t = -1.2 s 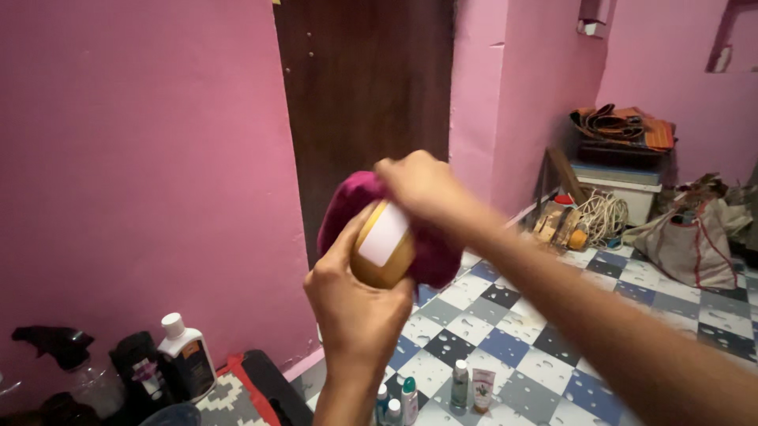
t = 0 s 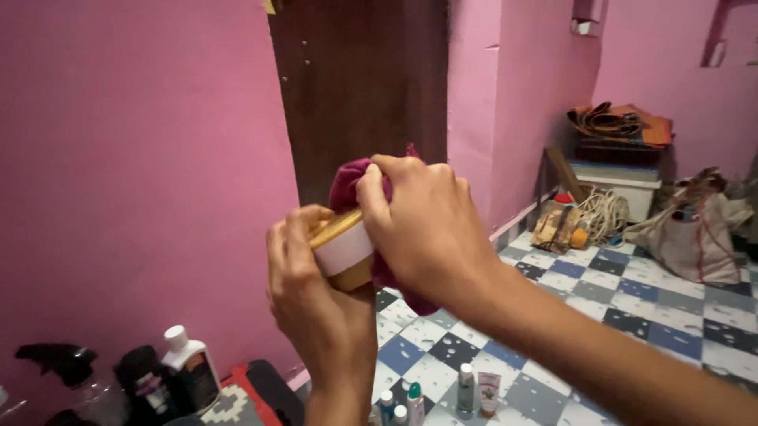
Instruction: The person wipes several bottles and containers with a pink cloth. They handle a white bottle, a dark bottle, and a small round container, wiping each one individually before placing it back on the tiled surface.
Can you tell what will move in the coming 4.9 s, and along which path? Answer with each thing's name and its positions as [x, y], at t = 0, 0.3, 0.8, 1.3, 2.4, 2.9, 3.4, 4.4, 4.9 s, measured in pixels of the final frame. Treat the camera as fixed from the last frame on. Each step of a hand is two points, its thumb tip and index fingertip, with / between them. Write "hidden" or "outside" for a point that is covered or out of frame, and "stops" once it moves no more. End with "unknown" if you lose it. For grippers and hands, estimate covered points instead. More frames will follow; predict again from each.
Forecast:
round yellow jar with white label: [345, 248] [342, 256] [338, 240] [348, 234] [351, 240] [322, 232] [232, 319] [135, 414] outside
dark pink cloth: [385, 231] [372, 247] [402, 248] [413, 247] [416, 268] [368, 301] [238, 228] outside outside
left hand: [365, 256]/[328, 220] [376, 254]/[342, 221] [382, 231]/[330, 234] [385, 247]/[332, 241] [380, 261]/[338, 227] [309, 216]/[300, 218] [210, 257]/[269, 225] [109, 410]/[122, 423] outside
right hand: [372, 174]/[367, 191] [350, 186]/[352, 195] [351, 160]/[353, 186] [363, 170]/[357, 204] [388, 177]/[383, 190] [376, 202]/[351, 216] [252, 281]/[219, 250] outside/[157, 372] outside

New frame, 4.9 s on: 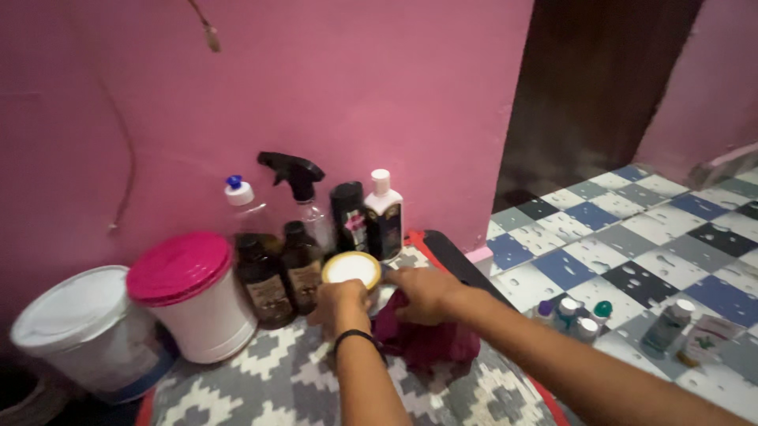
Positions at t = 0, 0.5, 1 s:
dark pink cloth: [429, 335] [527, 312] outside
left hand: [354, 287]/[334, 300] [440, 232]/[392, 204] outside
right hand: [401, 315]/[387, 278] [502, 268]/[502, 265] outside

